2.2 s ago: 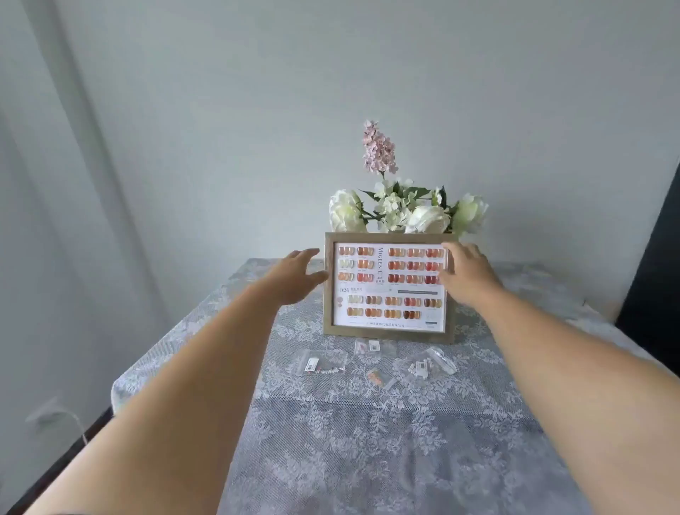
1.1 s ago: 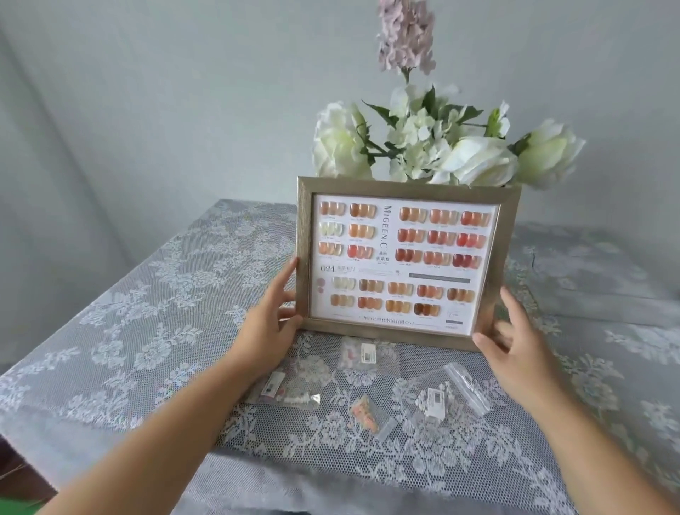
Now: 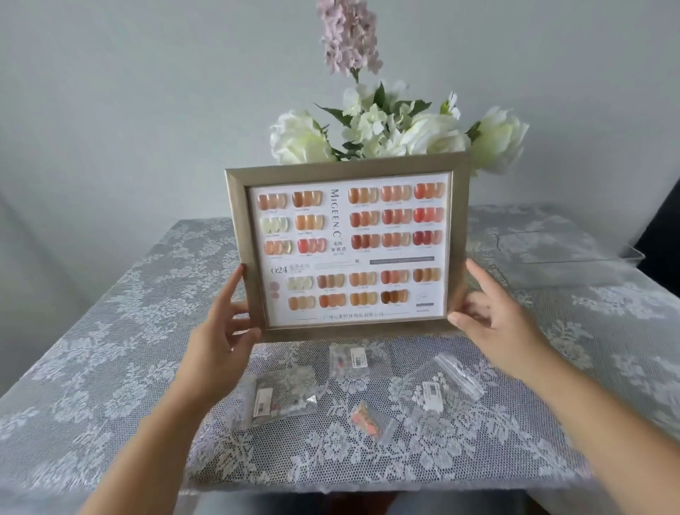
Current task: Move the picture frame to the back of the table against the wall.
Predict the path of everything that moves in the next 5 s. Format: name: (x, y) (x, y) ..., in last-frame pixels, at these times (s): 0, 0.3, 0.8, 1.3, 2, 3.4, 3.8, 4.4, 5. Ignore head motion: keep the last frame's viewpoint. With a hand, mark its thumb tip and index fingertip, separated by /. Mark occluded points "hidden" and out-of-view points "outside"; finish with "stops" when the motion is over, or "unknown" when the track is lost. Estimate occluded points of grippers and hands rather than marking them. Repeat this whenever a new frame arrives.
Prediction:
gold picture frame with nail color chart: (352, 250) (288, 247) (184, 240) (201, 214) (219, 181) (227, 191) (231, 196) (231, 197) (235, 206)
left hand: (256, 332)/(239, 268) (191, 332)/(169, 267) (102, 324)/(69, 261) (122, 280)/(104, 224) (157, 230)/(145, 183) (170, 237)/(165, 197) (171, 242)/(164, 201) (171, 246)/(163, 202) (193, 252)/(161, 219)
right hand: (445, 320)/(468, 254) (393, 323)/(413, 256) (281, 303)/(280, 236) (274, 259)/(280, 210) (278, 220)/(287, 184) (282, 226)/(285, 187) (286, 233)/(293, 197) (288, 236)/(294, 199) (286, 247)/(289, 213)

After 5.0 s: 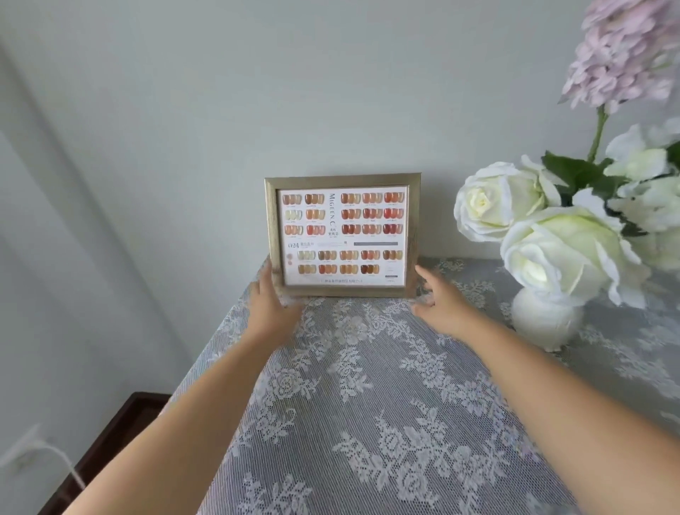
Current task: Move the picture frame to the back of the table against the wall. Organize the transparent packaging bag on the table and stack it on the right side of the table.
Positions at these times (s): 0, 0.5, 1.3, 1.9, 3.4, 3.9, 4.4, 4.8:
left hand: (300, 303)/(268, 261) (410, 440)/(406, 386) outside outside outside outside outside outside
right hand: (411, 307)/(415, 263) (466, 373)/(450, 344) outside/(568, 505) outside outside outside outside outside

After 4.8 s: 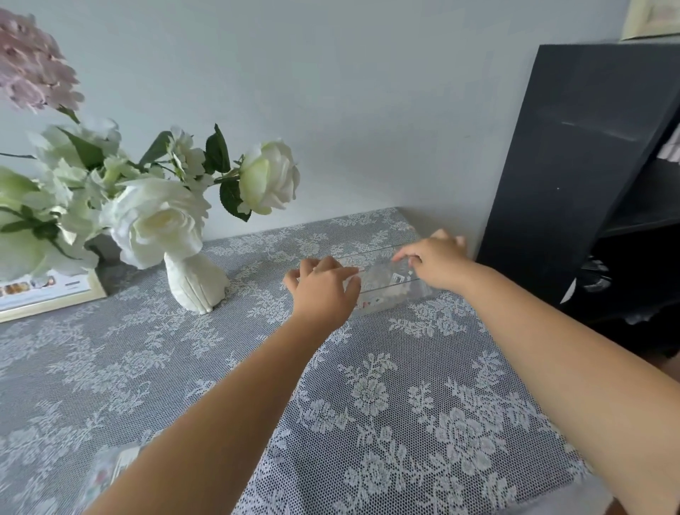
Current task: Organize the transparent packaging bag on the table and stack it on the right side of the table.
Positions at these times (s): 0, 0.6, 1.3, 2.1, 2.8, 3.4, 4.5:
small clear bag of pink charms: (117, 465) (117, 465) (117, 465) (138, 447) (340, 310) (400, 273) (385, 294)
tiny clear bag of orange pieces: outside outside outside outside (273, 377) (355, 291) (353, 302)
left hand: (356, 273)/(357, 270) (308, 296)/(314, 286) outside/(116, 485) outside (261, 380)/(260, 377) (348, 288)/(348, 285) (323, 274)/(328, 275)
right hand: (411, 254)/(389, 257) (376, 264)/(355, 265) (160, 452)/(159, 413) (162, 452)/(157, 448) (360, 311)/(353, 308) (426, 258)/(401, 257) (410, 268)/(392, 271)

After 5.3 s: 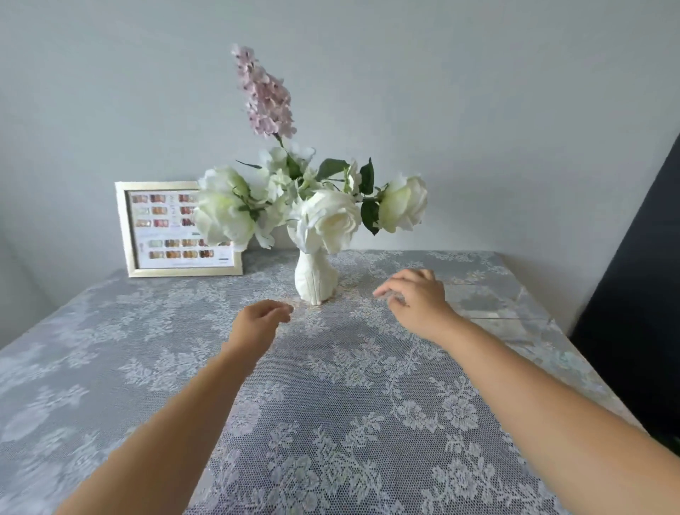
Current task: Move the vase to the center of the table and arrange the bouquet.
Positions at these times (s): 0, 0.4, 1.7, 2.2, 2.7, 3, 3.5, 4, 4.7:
white vase with flower bouquet: (306, 212) (306, 212) (307, 213) (310, 215) (315, 192) (319, 197) (319, 196) (303, 192) (298, 179)
left hand: (286, 307)/(291, 308) (271, 316)/(276, 317) (313, 255)/(306, 241) (316, 256)/(314, 243) (320, 233)/(317, 223) (322, 233)/(318, 224) (322, 233)/(318, 226) (263, 224)/(243, 205) (271, 177)/(244, 144)
right hand: (390, 296)/(372, 294) (336, 295)/(336, 273) (301, 299)/(330, 266) (300, 294)/(331, 266) (303, 269)/(331, 246) (307, 267)/(334, 245) (309, 267)/(337, 242) (326, 226)/(374, 197) (328, 166)/(340, 147)

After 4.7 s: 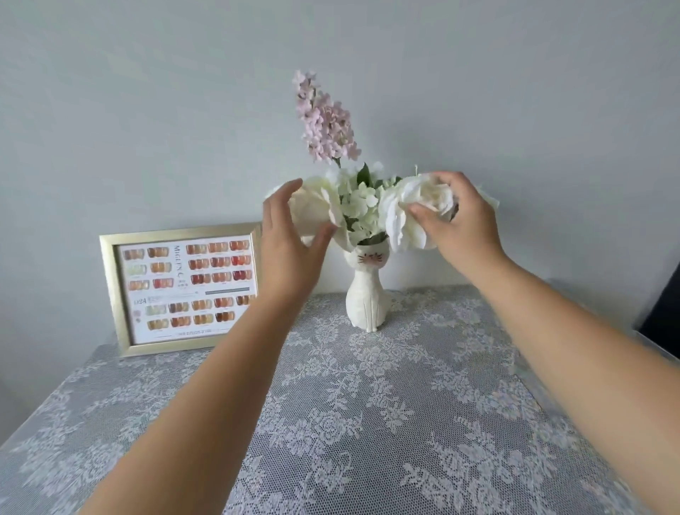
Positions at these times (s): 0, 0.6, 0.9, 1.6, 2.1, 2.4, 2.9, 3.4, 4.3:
left hand: (332, 224)/(296, 183) (344, 241)/(336, 203) (348, 246)/(339, 207) (349, 250)/(333, 207) (317, 243)/(327, 224) (358, 240)/(354, 216) (361, 213)/(358, 198) (352, 201)/(353, 193) (354, 203)/(355, 189)
right hand: (410, 206)/(424, 180) (399, 197)/(399, 178) (404, 222)/(402, 208) (419, 223)/(409, 192) (390, 243)/(392, 229) (429, 198)/(433, 196) (446, 189)/(450, 187) (415, 166)/(418, 161) (374, 218)/(365, 213)

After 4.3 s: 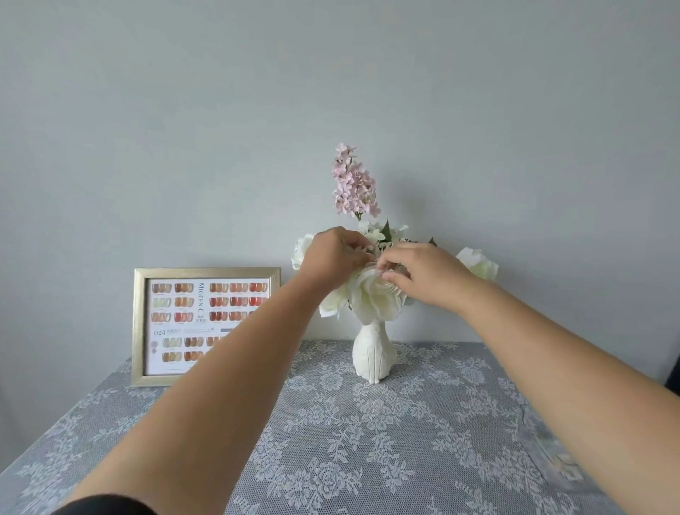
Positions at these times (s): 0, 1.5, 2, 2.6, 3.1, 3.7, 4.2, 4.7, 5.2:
left hand: (369, 259)/(370, 247) (383, 292)/(364, 255) (382, 294)/(363, 255) (380, 293)/(363, 258) (378, 291)/(366, 257) (383, 289)/(371, 253) (389, 293)/(378, 257) (324, 248)/(312, 233) (336, 253)/(315, 232)
right hand: (385, 275)/(378, 270) (395, 265)/(397, 259) (401, 272)/(396, 269) (475, 259)/(508, 247) (440, 241)/(442, 236) (408, 255)/(422, 257) (410, 263)/(425, 266) (382, 273)/(390, 233) (362, 299)/(357, 258)

